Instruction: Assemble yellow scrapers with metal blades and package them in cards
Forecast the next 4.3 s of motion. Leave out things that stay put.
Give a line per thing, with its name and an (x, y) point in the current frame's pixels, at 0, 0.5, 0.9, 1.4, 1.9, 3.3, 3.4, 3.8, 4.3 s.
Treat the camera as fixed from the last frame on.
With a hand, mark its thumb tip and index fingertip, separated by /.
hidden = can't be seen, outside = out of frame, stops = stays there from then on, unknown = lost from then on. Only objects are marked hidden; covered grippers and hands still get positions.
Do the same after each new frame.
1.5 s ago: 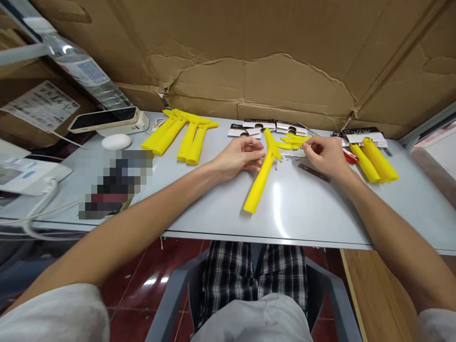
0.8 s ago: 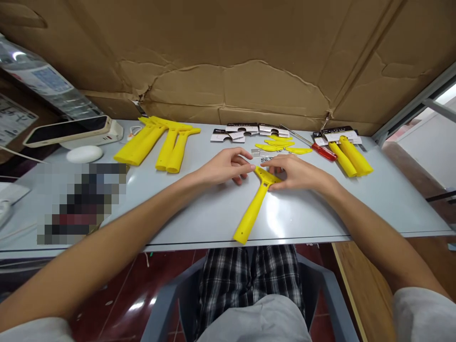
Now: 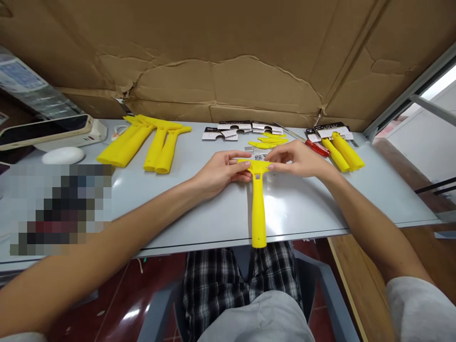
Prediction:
yellow scraper handle: (258, 199) (251, 182) (248, 181) (247, 183) (247, 183) (248, 190) (249, 191) (243, 195) (227, 188)
metal scraper blade: (292, 168) (292, 168) (292, 168) (292, 168) (292, 168) (269, 140) (284, 138) (263, 153) (252, 153)
left hand: (252, 163)/(253, 157) (256, 160)/(254, 161) (258, 161)/(253, 159) (258, 162)/(255, 158) (258, 162)/(254, 157) (262, 170)/(258, 162) (264, 172)/(259, 164) (261, 158)/(253, 165) (242, 152)/(237, 154)
right hand: (266, 170)/(264, 165) (262, 150)/(262, 145) (263, 153)/(265, 149) (290, 139)/(289, 141) (292, 166)/(298, 163) (273, 156)/(277, 151) (274, 149)/(282, 144) (255, 159)/(262, 159) (256, 160)/(261, 162)

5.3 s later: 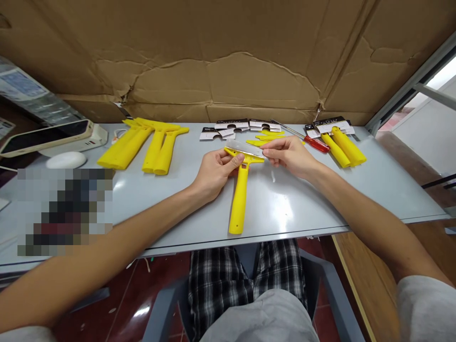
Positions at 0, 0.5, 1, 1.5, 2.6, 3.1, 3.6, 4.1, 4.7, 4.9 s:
yellow scraper handle: (240, 190) (241, 190) (241, 193) (238, 193) (239, 196) (239, 194) (242, 196) (245, 195) (250, 197) (251, 196)
left hand: (253, 153)/(246, 156) (253, 154)/(245, 157) (256, 156)/(247, 158) (240, 147)/(241, 156) (239, 153)/(238, 159) (237, 152)/(235, 157) (238, 150)/(236, 156) (238, 150)/(238, 156) (237, 158)/(230, 146) (238, 156)/(230, 146)
right hand: (259, 153)/(258, 151) (255, 154)/(258, 155) (254, 158)/(255, 157) (256, 157)/(256, 156) (258, 160)/(261, 152) (252, 156)/(256, 163) (255, 159)/(260, 166) (256, 158)/(259, 162) stops

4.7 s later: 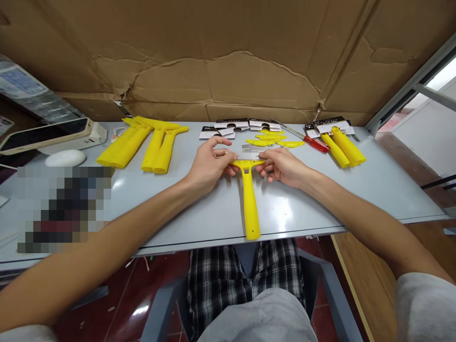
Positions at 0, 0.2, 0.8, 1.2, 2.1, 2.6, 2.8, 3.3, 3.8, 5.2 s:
yellow scraper handle: (249, 197) (250, 195) (250, 192) (259, 182) (277, 165) (266, 178) (270, 179) (267, 181) (266, 179) (281, 162)
metal scraper blade: (247, 156) (247, 155) (248, 154) (254, 145) (273, 132) (260, 143) (261, 144) (259, 146) (260, 145) (274, 129)
left hand: (237, 158)/(230, 145) (238, 156)/(229, 145) (236, 154)/(230, 146) (234, 148)/(227, 144) (246, 141)/(245, 138) (254, 144)/(250, 135) (252, 145)/(250, 136) (251, 146)/(243, 135) (249, 145)/(241, 135) (250, 143)/(251, 133)
right hand: (256, 156)/(257, 160) (255, 158)/(257, 162) (258, 157)/(258, 160) (267, 148)/(268, 151) (284, 135)/(286, 136) (268, 143)/(268, 148) (267, 144)/(267, 148) (266, 145)/(264, 149) (267, 146)/(266, 149) (285, 134)/(288, 134)

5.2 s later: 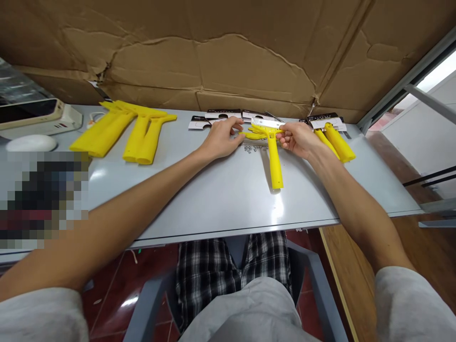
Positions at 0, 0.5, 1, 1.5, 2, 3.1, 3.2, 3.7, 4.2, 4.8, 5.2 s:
yellow scraper handle: (274, 157) (272, 158) (273, 159) (272, 161) (270, 163) (262, 169) stops
metal scraper blade: (267, 123) (265, 124) (265, 125) (264, 126) (260, 128) hidden hidden hidden hidden hidden hidden
yellow blade cover plate: (254, 136) (252, 137) (241, 128) (232, 137) (230, 121) (250, 132) (250, 132) (254, 135) stops
left hand: (242, 136)/(244, 125) (241, 140)/(244, 129) (232, 135)/(236, 130) (228, 125)/(229, 128) (233, 136)/(232, 102) (239, 118)/(241, 124) (238, 122)/(240, 122) (243, 131)/(240, 132) (242, 132)/(238, 132) (243, 134)/(243, 134) (240, 136)/(238, 125)
right hand: (279, 128)/(281, 128) (277, 131)/(279, 130) (276, 131)/(279, 130) (275, 131)/(277, 130) (271, 132)/(275, 132) (266, 137)/(266, 136) (266, 136)/(266, 136) (267, 139)/(266, 138) (266, 139)/(263, 139) stops

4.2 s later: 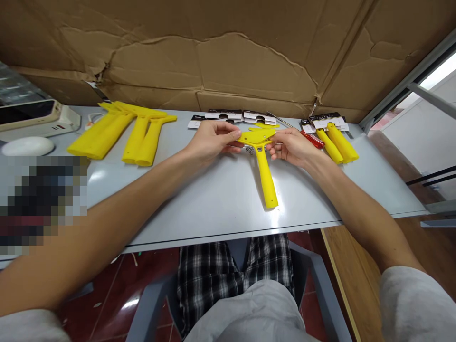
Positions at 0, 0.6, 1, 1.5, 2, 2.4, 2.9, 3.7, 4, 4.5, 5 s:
left hand: (244, 133)/(240, 133) (245, 135)/(245, 135) (242, 137)/(239, 126) (245, 138)/(242, 122) (245, 138)/(245, 129) (246, 136)/(248, 129) (242, 138)/(248, 133) (245, 133)/(246, 138) (244, 137)/(246, 141) (247, 142)/(247, 146) (246, 141)/(247, 147)
right hand: (267, 140)/(265, 140) (266, 140)/(266, 140) (266, 138)/(265, 140) (269, 122)/(269, 137) (266, 133)/(267, 135) (272, 133)/(268, 136) (272, 132)/(267, 137) (268, 139)/(269, 141) stops

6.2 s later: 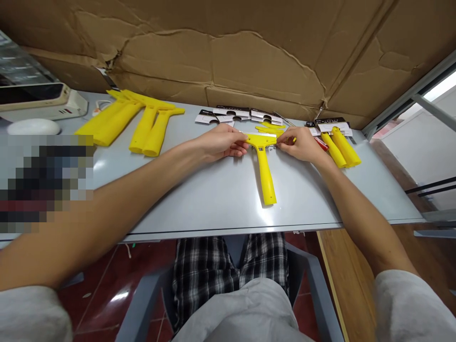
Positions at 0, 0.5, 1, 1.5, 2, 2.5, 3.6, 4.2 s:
yellow scraper handle: (265, 170) (265, 170) (266, 170) (274, 178) stops
left hand: (248, 139)/(249, 141) (247, 139)/(248, 142) (248, 138)/(249, 143) (256, 144)/(257, 151) (262, 145)/(258, 154) (258, 146)/(257, 153) (257, 144)/(255, 152) (255, 143)/(256, 151)
right hand: (280, 145)/(275, 145) (273, 149)/(275, 152) (283, 141)/(282, 142) (265, 143)/(266, 143) (258, 144)/(258, 147) (267, 145)/(259, 146) (269, 144)/(259, 145) (268, 143)/(264, 144)

